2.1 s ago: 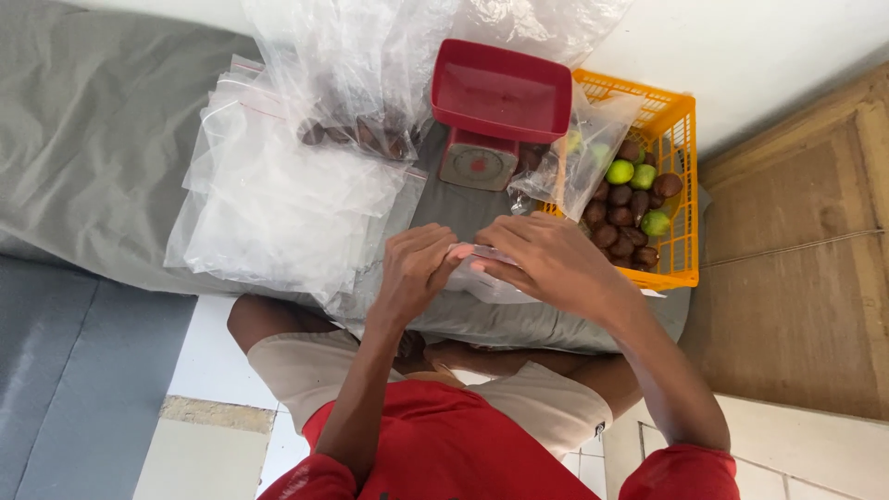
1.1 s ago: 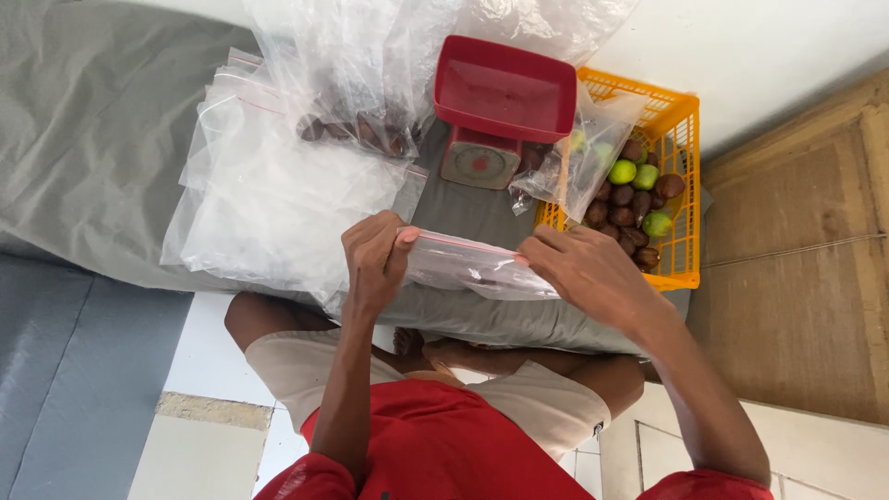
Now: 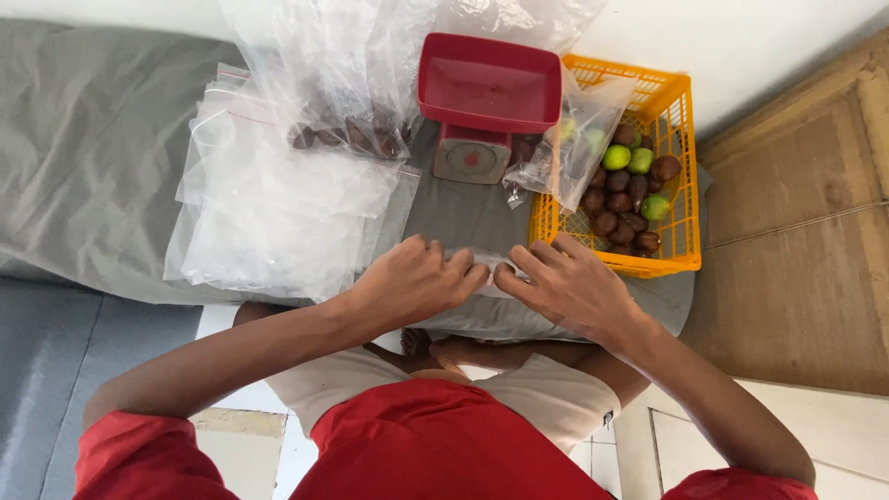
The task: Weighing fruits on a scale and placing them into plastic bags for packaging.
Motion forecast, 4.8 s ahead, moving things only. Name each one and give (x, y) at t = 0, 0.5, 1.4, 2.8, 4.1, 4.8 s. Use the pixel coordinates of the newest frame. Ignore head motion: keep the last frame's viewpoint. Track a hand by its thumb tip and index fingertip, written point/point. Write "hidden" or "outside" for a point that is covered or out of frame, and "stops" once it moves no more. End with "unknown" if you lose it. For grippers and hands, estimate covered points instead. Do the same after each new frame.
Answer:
clear zip bag of brown fruits: (489, 275) (511, 270) (478, 270) (332, 83) (326, 69) (326, 69)
left hand: (447, 268)/(449, 278) (460, 258)/(440, 263) (463, 217)/(397, 228) outside (454, 250)/(454, 251) (492, 233)/(490, 232)
right hand: (512, 274)/(515, 277) (569, 271)/(568, 269) (633, 230)/(649, 260) (468, 30)/outside (593, 233)/(617, 211) (609, 199)/(607, 226)

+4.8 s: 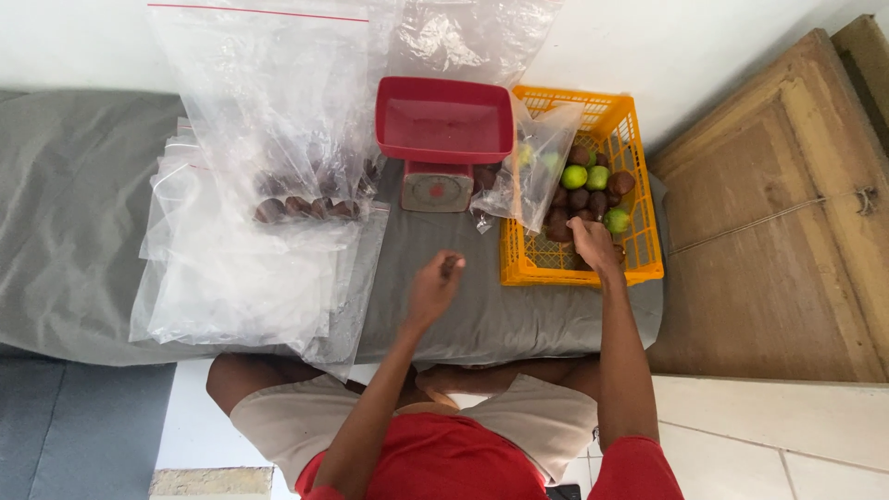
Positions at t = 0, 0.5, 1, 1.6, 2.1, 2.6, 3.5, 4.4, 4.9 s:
round brown fruit: hidden (563, 239) (568, 227) (431, 103) (417, 116) stops
round brown fruit: hidden hidden hidden hidden hidden hidden (572, 231) (559, 185) (465, 98)
left hand: (461, 261)/(460, 260) (567, 256)/(560, 220) (572, 235)/(560, 214) (432, 117)/(428, 89) (413, 127)/(412, 89) (403, 127)/(408, 89) (555, 244)/(559, 213) (567, 204)/(554, 170) (460, 114)/(461, 84)
right hand: (572, 217)/(573, 242) (571, 222)/(577, 245) (593, 211)/(574, 232) (605, 207)/(583, 227) (591, 246)/(601, 232) (586, 249)/(596, 233) (587, 216)/(586, 244) (589, 217)/(570, 229) (591, 221)/(589, 241)

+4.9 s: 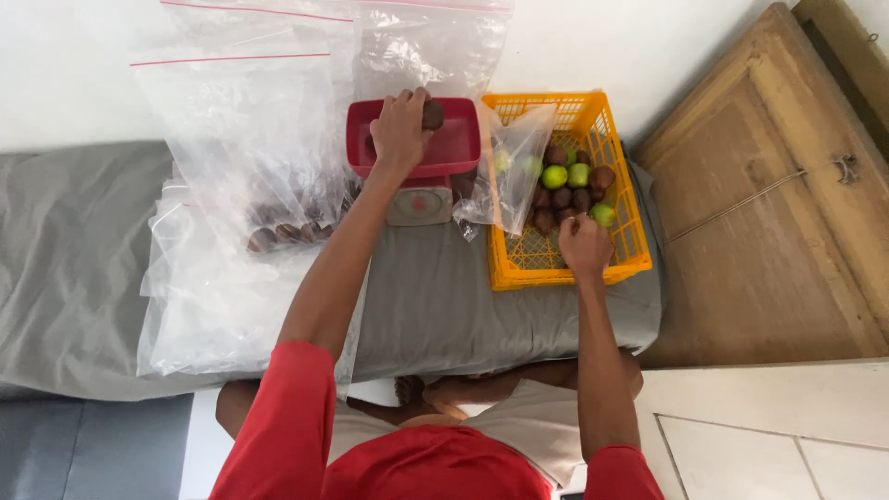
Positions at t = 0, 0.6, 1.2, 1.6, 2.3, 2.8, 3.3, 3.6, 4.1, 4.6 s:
round brown fruit: (429, 114) (429, 127) (422, 140) (425, 137) stops
round brown fruit: (545, 221) (545, 221) (541, 226) (535, 245) (541, 218) (542, 217) (506, 142) (413, 125) (401, 150) (398, 151)
left hand: (428, 130)/(425, 101) (423, 142)/(423, 114) (407, 149)/(416, 122) (413, 147)/(417, 124) (507, 147)/(511, 131) (548, 227)/(545, 199) (507, 160)/(503, 132) (425, 135)/(412, 117) (401, 160)/(390, 140) (394, 154)/(387, 139)
right hand: (572, 219)/(572, 239) (545, 245)/(544, 214) (535, 251)/(538, 218) (542, 255)/(542, 231) (535, 229)/(556, 209) (539, 228)/(557, 212) (583, 245)/(579, 250) (572, 252)/(579, 252) (580, 262)/(578, 261) (551, 241)/(563, 262)

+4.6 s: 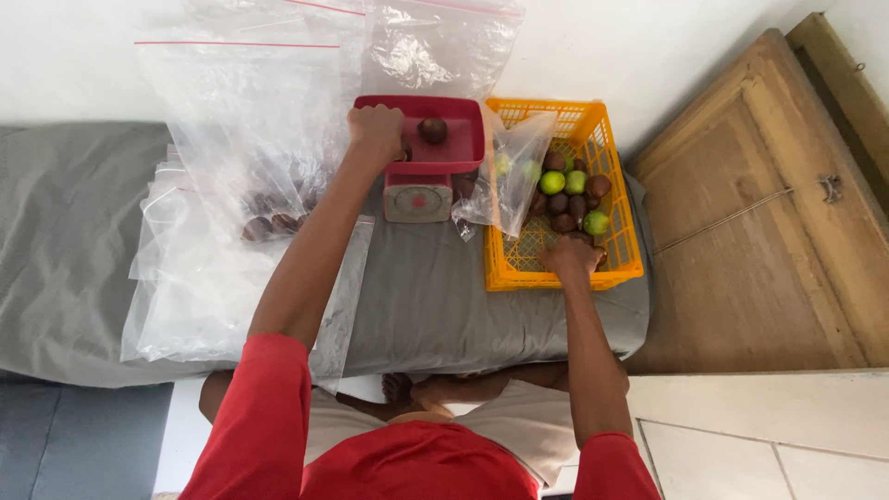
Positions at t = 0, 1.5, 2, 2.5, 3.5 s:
round brown fruit: hidden (548, 241) (495, 137) (439, 145) (430, 148)
left hand: (398, 149)/(392, 134) (545, 256)/(551, 224) (497, 161)/(493, 126) (438, 157)/(430, 128) (391, 204)/(390, 189)
right hand: (548, 244)/(559, 265) (561, 222)/(543, 221) (559, 219)/(545, 228) (545, 221)/(551, 243) (538, 228)/(543, 237)

